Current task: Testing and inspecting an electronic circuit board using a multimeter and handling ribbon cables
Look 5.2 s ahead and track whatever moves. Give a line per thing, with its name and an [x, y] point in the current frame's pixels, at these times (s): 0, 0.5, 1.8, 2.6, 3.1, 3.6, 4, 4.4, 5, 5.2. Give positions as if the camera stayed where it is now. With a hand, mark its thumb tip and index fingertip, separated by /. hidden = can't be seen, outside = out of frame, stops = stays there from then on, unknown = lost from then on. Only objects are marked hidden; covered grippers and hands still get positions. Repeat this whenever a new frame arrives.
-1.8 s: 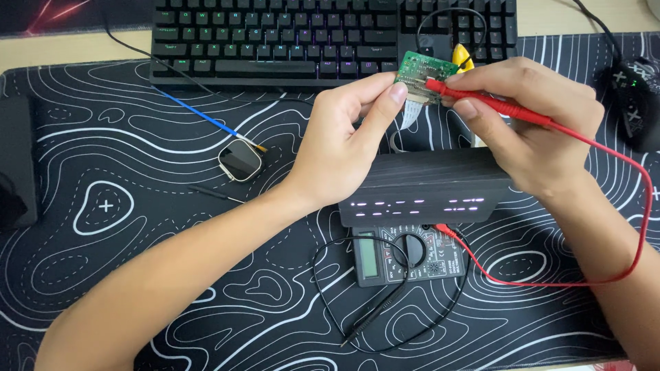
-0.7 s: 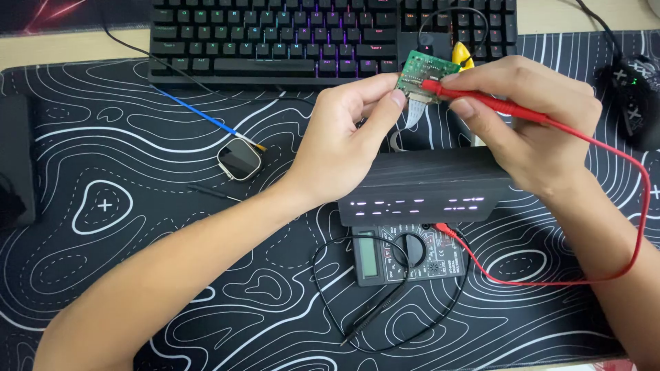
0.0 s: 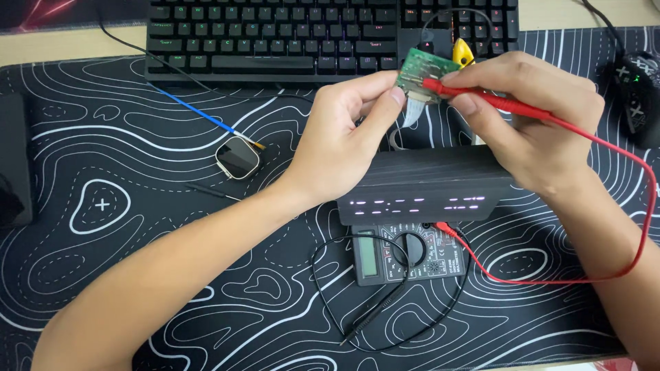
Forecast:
small green circuit board: [426, 75] [420, 70] [419, 77] [416, 77] [415, 76] [410, 72] stops
red multimeter probe: [491, 100] [506, 104] [502, 99] [512, 96] [508, 94] [502, 92] [495, 88] [493, 88] [493, 87] [491, 93]
left hand: [402, 90]/[435, 88] [394, 85]/[373, 124] [418, 98]/[428, 76] [401, 87]/[423, 96] [401, 87]/[425, 94] [394, 83]/[421, 87] [400, 83]/[422, 69] [399, 83]/[419, 64] [398, 84]/[404, 39] [400, 86]/[400, 53]
right hand: [456, 92]/[453, 83] [473, 90]/[468, 83] [468, 82]/[455, 87] [486, 79]/[471, 76] [484, 77]/[469, 73] [481, 79]/[466, 75] [468, 77]/[457, 70] [466, 78]/[455, 70] [468, 78]/[454, 66] [461, 85]/[450, 71]

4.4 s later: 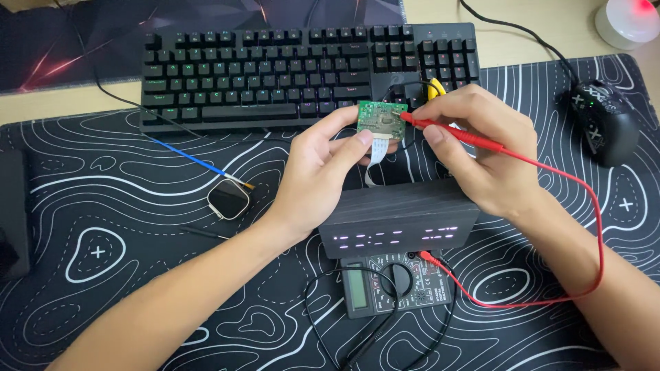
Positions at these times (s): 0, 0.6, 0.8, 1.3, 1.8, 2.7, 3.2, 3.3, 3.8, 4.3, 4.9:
red multimeter probe: [454, 133] [454, 133] [452, 138] [441, 142] [430, 142] [437, 139] [456, 123] [475, 115] [485, 118] [469, 121] [475, 111]
left hand: [371, 132]/[388, 113] [370, 133]/[373, 92] [372, 135]/[371, 104] [374, 136]/[369, 109] [371, 133]/[364, 108] [370, 130]/[368, 104] [371, 133]/[368, 102] [370, 133]/[372, 99] [377, 144]/[379, 106] [376, 145]/[380, 109] [367, 135]/[373, 101]
right hand: [429, 125]/[420, 118] [430, 126]/[418, 115] [425, 132]/[415, 120] [433, 134]/[412, 122] [428, 144]/[404, 118] [426, 139]/[405, 111] [442, 114]/[434, 103] [455, 108]/[451, 94] [456, 111]/[450, 106] [443, 118]/[436, 115] [454, 103]/[445, 105]

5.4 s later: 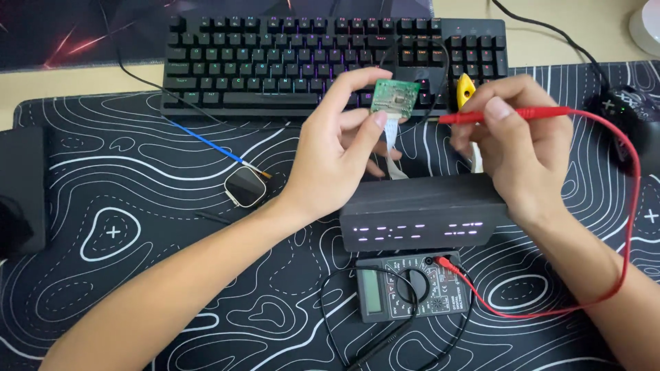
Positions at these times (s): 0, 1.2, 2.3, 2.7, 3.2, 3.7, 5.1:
small green circuit board: [395, 99] [422, 134] [418, 139] [414, 139] [408, 136] [414, 139] [416, 154]
red multimeter probe: [503, 115] [471, 119] [472, 148] [475, 125] [474, 152] [479, 158] [473, 142]
black LED digital clock: [423, 213] [421, 234] [421, 234] [421, 234] [421, 234] [421, 234] [425, 222]
black power cable with plug: [400, 67] hidden hidden [448, 121] [440, 139] [446, 145] [433, 151]
left hand: [385, 114]/[388, 79] [403, 137]/[420, 105] [424, 164]/[426, 119] [416, 165]/[421, 121] [412, 162]/[415, 118] [417, 167]/[425, 124] [374, 199]/[391, 207]
right hand: [490, 101]/[473, 108] [440, 141]/[432, 128] [433, 154]/[432, 155] [455, 138]/[425, 107] [447, 153]/[430, 130] [453, 158]/[440, 134] [445, 157]/[437, 146]

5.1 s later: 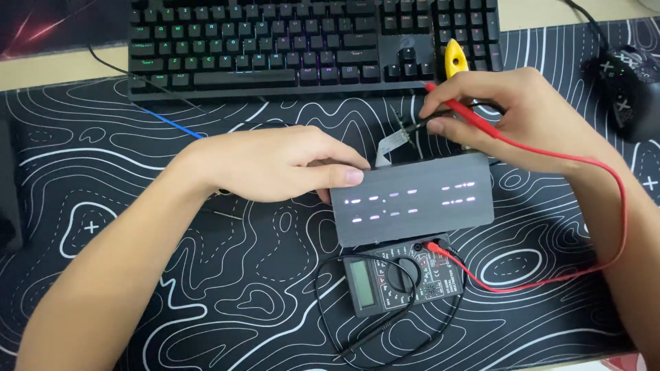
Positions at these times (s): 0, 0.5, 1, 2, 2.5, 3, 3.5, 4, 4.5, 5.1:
small green circuit board: [403, 128] [397, 138] [403, 141] [390, 138] [386, 139] [383, 137] [387, 138] [390, 141] stops
red multimeter probe: [463, 111] [450, 127] [451, 136] [456, 130] [464, 116] [465, 123] [454, 96] [463, 84] [393, 69] [391, 73]
black LED digital clock: [412, 199] [405, 208] stops
black power cable with plug: [421, 124] [415, 134] [423, 143] [414, 148] [412, 135] [407, 152] [402, 164] [399, 168] stops
left hand: [358, 177]/[379, 186] [353, 182]/[367, 192] [359, 198]/[368, 191] [400, 169]/[387, 145] [405, 158]/[377, 162] [388, 163]/[383, 156] [380, 159]/[386, 164] [379, 159]/[374, 169] [379, 155]/[366, 167] [377, 155]/[360, 164]
right hand: [433, 130]/[425, 118] [427, 143]/[419, 127] [419, 155]/[414, 142] [415, 152]/[406, 138] [432, 108]/[435, 96] [422, 126]/[425, 128] [424, 113]/[418, 108] [429, 104]/[433, 111] [381, 99]/[397, 105] [384, 104]/[392, 105]

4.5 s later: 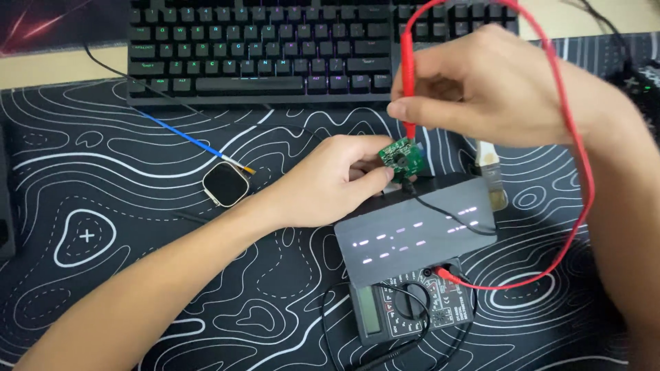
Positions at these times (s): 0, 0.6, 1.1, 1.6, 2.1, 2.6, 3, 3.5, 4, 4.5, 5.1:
red multimeter probe: [408, 82] [407, 87] [413, 81] [437, 128] [435, 130] stops
left hand: [389, 172]/[376, 185] [387, 172]/[370, 182] [389, 173]/[374, 185] [389, 173]/[397, 184] [391, 173]/[396, 185] [388, 165]/[361, 185] [387, 170]/[358, 184] [387, 170]/[353, 181] [389, 170]/[353, 182] [388, 170]/[353, 181] [385, 174]/[386, 186]
right hand: [394, 114]/[411, 120] [398, 120]/[406, 120] [397, 114]/[406, 118] [415, 151]/[404, 149] [407, 153]/[412, 157] [404, 153]/[404, 155] [405, 153]/[398, 156] [404, 155]/[400, 156] [404, 156]/[399, 157] [404, 152]/[397, 153] [402, 155]/[399, 151]

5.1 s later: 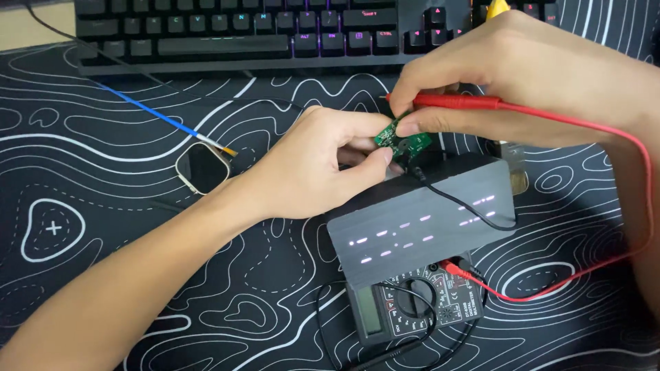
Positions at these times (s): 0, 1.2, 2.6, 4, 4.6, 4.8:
left hand: [388, 155]/[389, 170] [393, 152]/[394, 172] [396, 152]/[387, 169] [391, 154]/[359, 171] stops

